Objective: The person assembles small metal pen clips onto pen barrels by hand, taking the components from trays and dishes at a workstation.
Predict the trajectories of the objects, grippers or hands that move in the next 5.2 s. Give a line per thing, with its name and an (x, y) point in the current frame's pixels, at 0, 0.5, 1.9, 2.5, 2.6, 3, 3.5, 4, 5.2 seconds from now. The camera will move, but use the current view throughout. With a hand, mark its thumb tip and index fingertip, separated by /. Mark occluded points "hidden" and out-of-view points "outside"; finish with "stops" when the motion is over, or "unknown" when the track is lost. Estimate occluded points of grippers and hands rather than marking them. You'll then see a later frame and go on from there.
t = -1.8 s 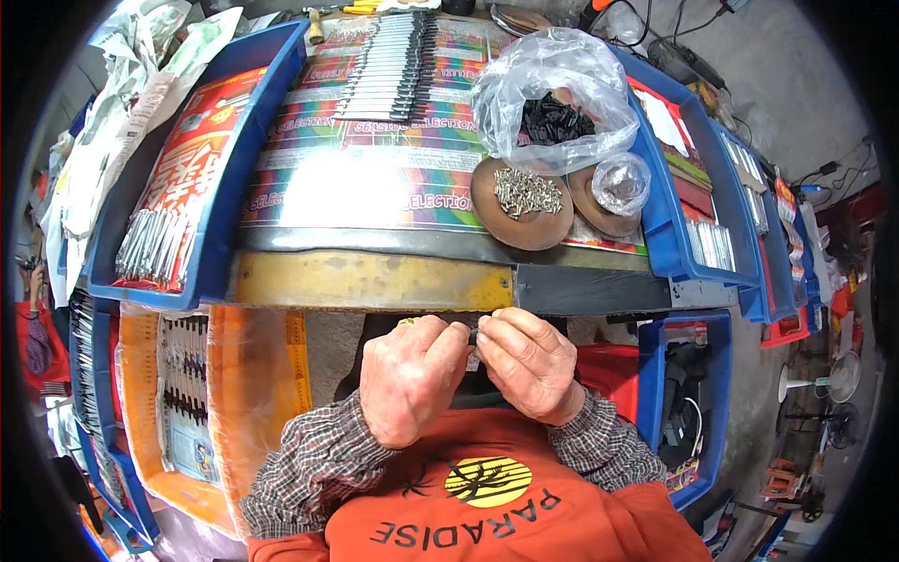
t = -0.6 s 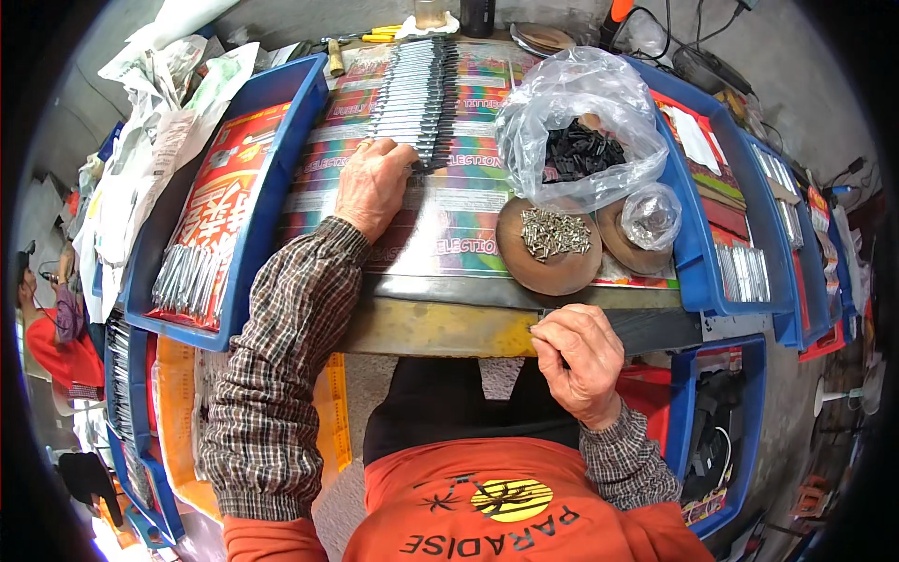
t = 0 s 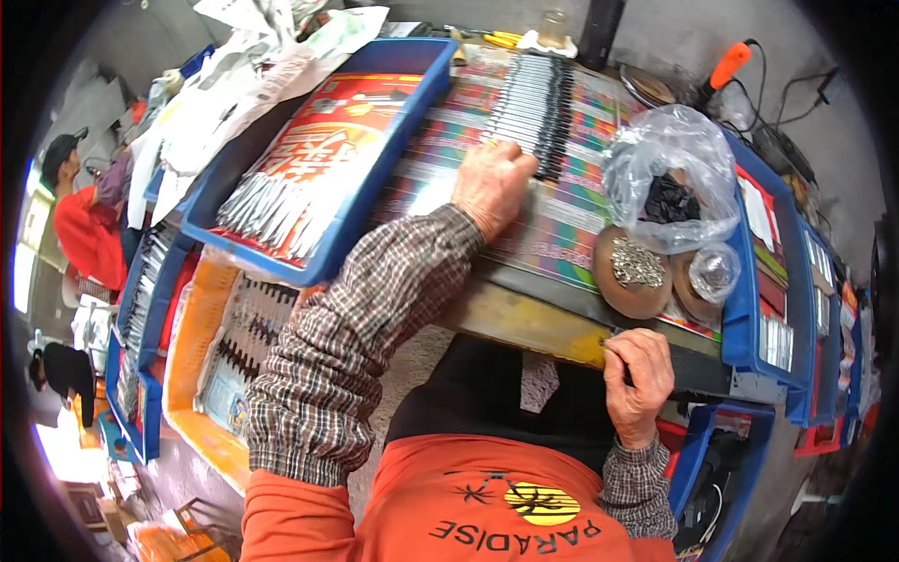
assembled metal piece with black head: (535, 176) (516, 166) stops
slim silver metal strip: hidden hidden hidden hidden hidden hidden (474, 287) (581, 371) (584, 395)
slim silver metal strip: hidden hidden hidden hidden hidden (766, 324) (783, 306) (686, 371) (589, 398)
left hand: (519, 180)/(527, 169) (347, 182)/(349, 175) (306, 183)/(297, 187) (277, 162)/(276, 143) (293, 175)/(293, 152) (376, 236)/(383, 207) (463, 303)/(469, 287) (578, 377)/(582, 369) (586, 385)/(593, 381)
right hand: (608, 350)/(612, 342) (611, 346)/(616, 340) (765, 327)/(768, 323) (773, 325)/(769, 316) (769, 328)/(767, 318) (764, 325)/(769, 313) (777, 320)/(782, 321) (676, 383)/(680, 381) (585, 399)/(591, 359)

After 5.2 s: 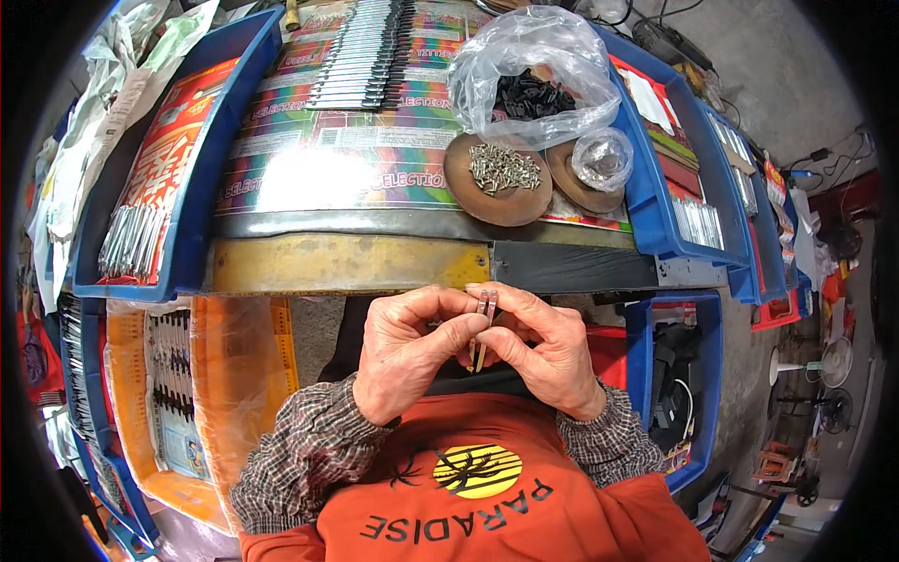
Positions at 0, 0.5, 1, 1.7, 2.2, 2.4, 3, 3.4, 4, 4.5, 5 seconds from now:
slim silver metal strip: (478, 329) (479, 328) (476, 327) (466, 361) (469, 303) (452, 296) (442, 291) (443, 298) (463, 327) (469, 339) (471, 357)
slim silver metal strip: (486, 330) (486, 329) (485, 327) (470, 366) (473, 307) (456, 299) (445, 296) (446, 303) (467, 332) (471, 342) (472, 359)
black plastic head piece: hidden hidden hidden hidden hidden hidden hidden (537, 106) (509, 304) (495, 325) (488, 346)
left hand: (476, 317)/(484, 310) (479, 320)/(489, 311) (476, 318)/(482, 313) (477, 362)/(480, 352) (470, 312)/(471, 295) (449, 304)/(454, 289) (437, 304)/(439, 288) (440, 306)/(442, 290) (462, 337)/(467, 320) (457, 345)/(470, 330) (456, 362)/(468, 349)
right hand: (482, 333)/(475, 286) (481, 335)/(475, 285) (478, 331)/(473, 281) (494, 346)/(484, 331) (500, 292)/(498, 276) (538, 152)/(538, 145) (506, 112)/(520, 106) (536, 121)/(539, 104) (517, 311)/(509, 280) (502, 325)/(492, 303) (496, 349)/(485, 335)

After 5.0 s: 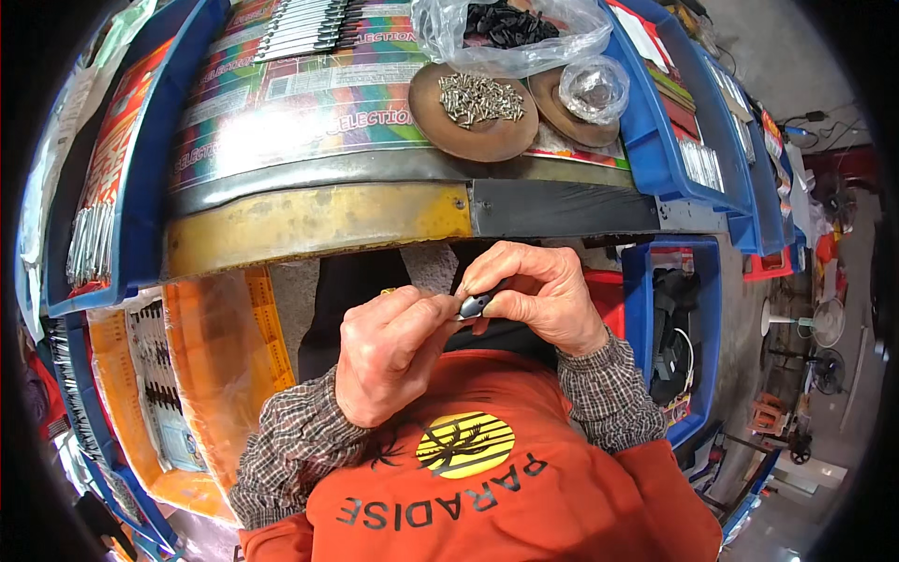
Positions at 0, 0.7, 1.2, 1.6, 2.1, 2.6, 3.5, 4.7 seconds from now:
black plastic head piece: (475, 303) (471, 307) (466, 328) (465, 341) (462, 342) (462, 331) (425, 272) (450, 290)
left hand: (440, 323)/(452, 308) (445, 327)/(450, 309) (445, 342)/(446, 328) (448, 353)/(450, 339) (442, 352)/(446, 338) unknown
right hand: (484, 306)/(471, 291) (472, 317)/(465, 294) (469, 335)/(461, 317) (466, 348)/(461, 332) (462, 349)/(456, 335) (462, 342)/(458, 321) (495, 164)/(520, 115) (467, 277)/(472, 260)

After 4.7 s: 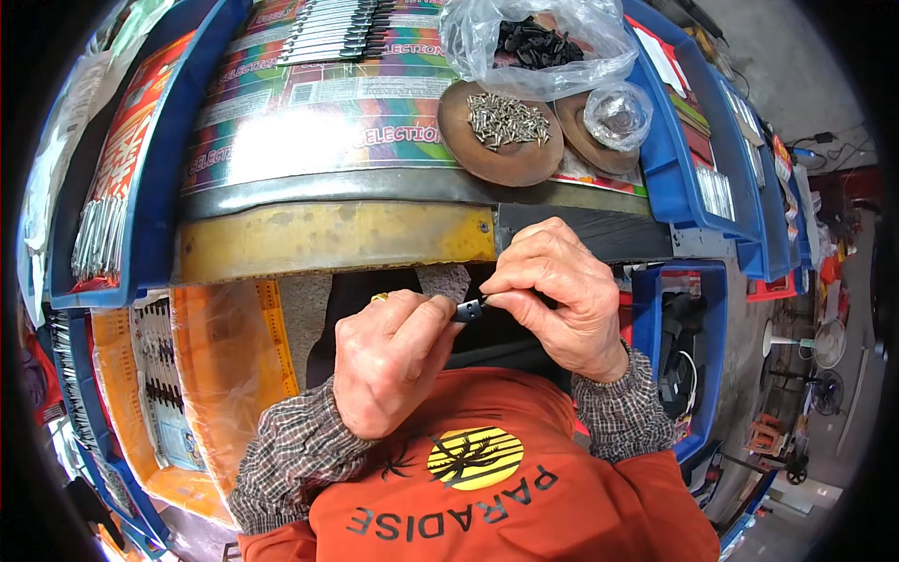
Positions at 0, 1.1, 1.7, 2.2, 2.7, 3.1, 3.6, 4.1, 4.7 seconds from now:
black plastic head piece: (469, 311) (477, 323) (468, 324) (466, 290) (460, 288) (455, 286) (461, 299) (468, 306) (462, 312)
left hand: (443, 326)/(448, 309) (454, 341)/(462, 321) (447, 332)/(457, 312) (436, 309)/(444, 291) unknown
right hand: (489, 299)/(495, 284) (490, 318)/(493, 304) (482, 331)/(480, 305) (536, 189)/(552, 152) (515, 190)/(543, 146) (522, 193)/(527, 175) (486, 287)/(494, 273) (482, 305)/(487, 293) (483, 323)/(476, 303)

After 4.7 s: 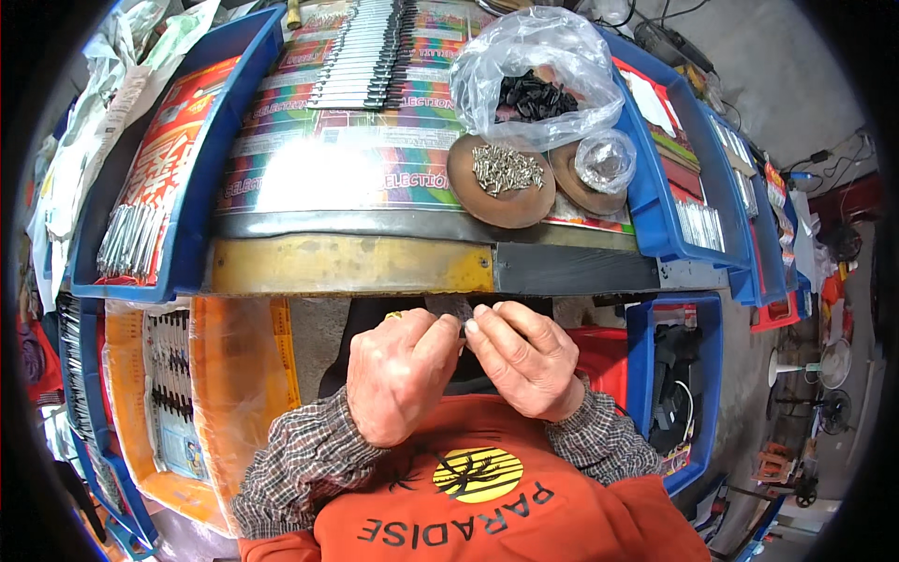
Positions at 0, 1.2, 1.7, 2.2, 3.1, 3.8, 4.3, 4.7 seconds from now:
black plastic head piece: (462, 333) (369, 119) (367, 120) (372, 114) stops
left hand: (443, 346)/(451, 329) (346, 125)/(355, 110) (353, 114)/(363, 108) (255, 187)/(263, 170) (184, 217)/(172, 223) (142, 203)/(143, 195) (169, 219)/(167, 196) (267, 243)/(268, 236)
right hand: (482, 346)/(475, 326) (518, 271)/(523, 255) (521, 269)/(523, 255) (530, 261)/(530, 250) (529, 254)/(529, 245) (541, 264)/(545, 250) (697, 196)/(696, 194) (709, 206)/(705, 201)

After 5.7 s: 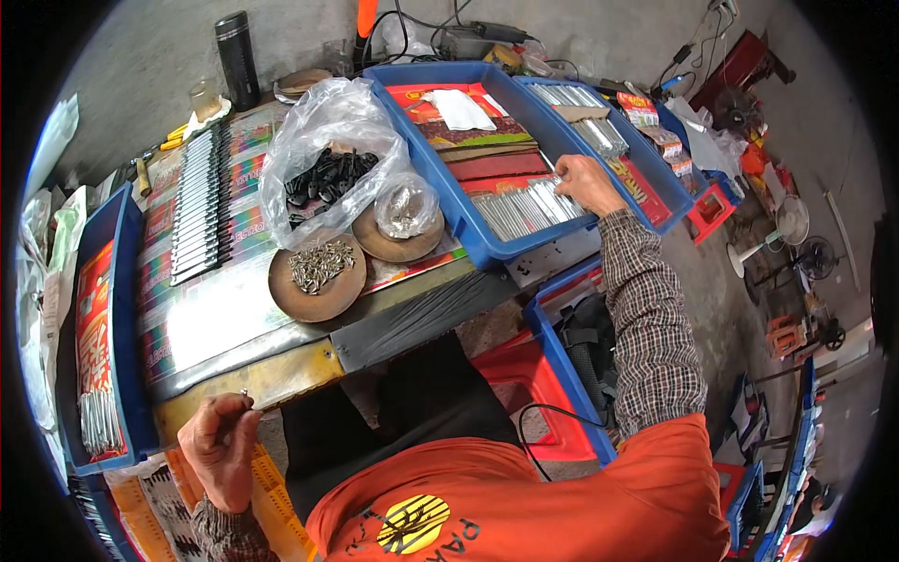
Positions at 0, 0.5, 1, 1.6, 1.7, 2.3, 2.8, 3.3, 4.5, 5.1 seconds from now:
slim silver metal strip: (247, 402) (280, 428) (322, 435) (355, 446) (355, 443) (357, 435) (358, 432) (346, 442) (311, 385) (298, 381)
slim silver metal strip: (558, 180) (561, 163) (459, 320) (369, 442) (367, 440) (365, 431) (368, 429) (352, 443) (316, 388) (301, 384)
left hand: (251, 416)/(243, 409) (282, 422)/(273, 411) (325, 428)/(321, 421) (356, 436)/(358, 428) (356, 435)/(358, 424) (352, 424)/(353, 415) (353, 423)/(357, 412) (347, 431)/(351, 426) (320, 391)/(307, 382) (304, 388)/(293, 381)
right hand: (557, 191)/(559, 176) (558, 177)/(567, 175) (447, 320)/(441, 319) (365, 451)/(332, 403) (363, 448)/(331, 400) (364, 435)/(336, 392) (365, 433)/(336, 392) (355, 421)/(334, 400) (322, 382)/(316, 368) (346, 195)/(343, 187)

